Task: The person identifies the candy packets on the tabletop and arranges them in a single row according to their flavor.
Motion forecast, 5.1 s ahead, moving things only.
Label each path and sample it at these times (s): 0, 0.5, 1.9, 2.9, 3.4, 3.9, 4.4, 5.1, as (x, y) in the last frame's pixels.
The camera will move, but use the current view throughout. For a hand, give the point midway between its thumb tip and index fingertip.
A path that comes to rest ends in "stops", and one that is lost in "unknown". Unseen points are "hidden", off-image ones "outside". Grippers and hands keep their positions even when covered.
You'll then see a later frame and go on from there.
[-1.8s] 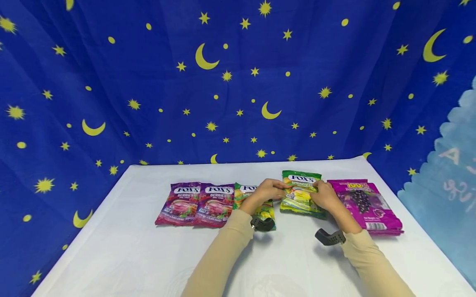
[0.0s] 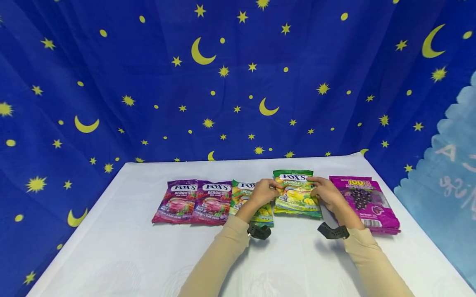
green Fox's candy packet: (295, 192) (292, 192) (292, 198) (291, 202) stops
left hand: (280, 192) (275, 190) (276, 195) (275, 198) (274, 198) (273, 198) (272, 199) (289, 196)
right hand: (308, 187) (305, 186) (308, 190) (305, 195) (305, 197) (306, 199) (306, 199) (325, 192)

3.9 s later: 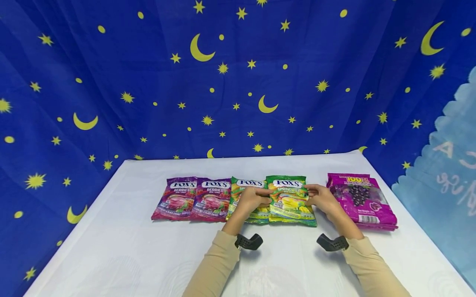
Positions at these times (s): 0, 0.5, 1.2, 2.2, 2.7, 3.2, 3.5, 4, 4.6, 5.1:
magenta grape candy packets: (360, 200) (360, 200) (360, 200) (360, 200) (360, 201) (358, 202) (353, 202) (333, 196) (311, 191) (307, 188)
left hand: (272, 195) (271, 196) (288, 193) (337, 198) (339, 201) (340, 201) (334, 201) (314, 198) (292, 193) (289, 193)
right hand: (304, 196) (304, 197) (324, 189) (375, 192) (380, 199) unknown

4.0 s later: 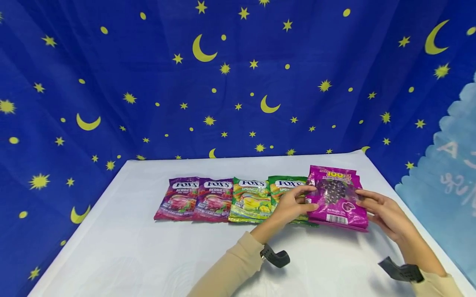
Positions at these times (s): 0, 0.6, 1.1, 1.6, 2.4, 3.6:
magenta grape candy packets: (336, 196) (313, 191) (310, 188) (311, 188) (318, 192) (338, 198)
left hand: (317, 198) (295, 194) (291, 194) (291, 195) (299, 198) (322, 202)
right hand: (352, 195) (329, 191) (326, 191) (327, 191) (335, 194) (353, 199)

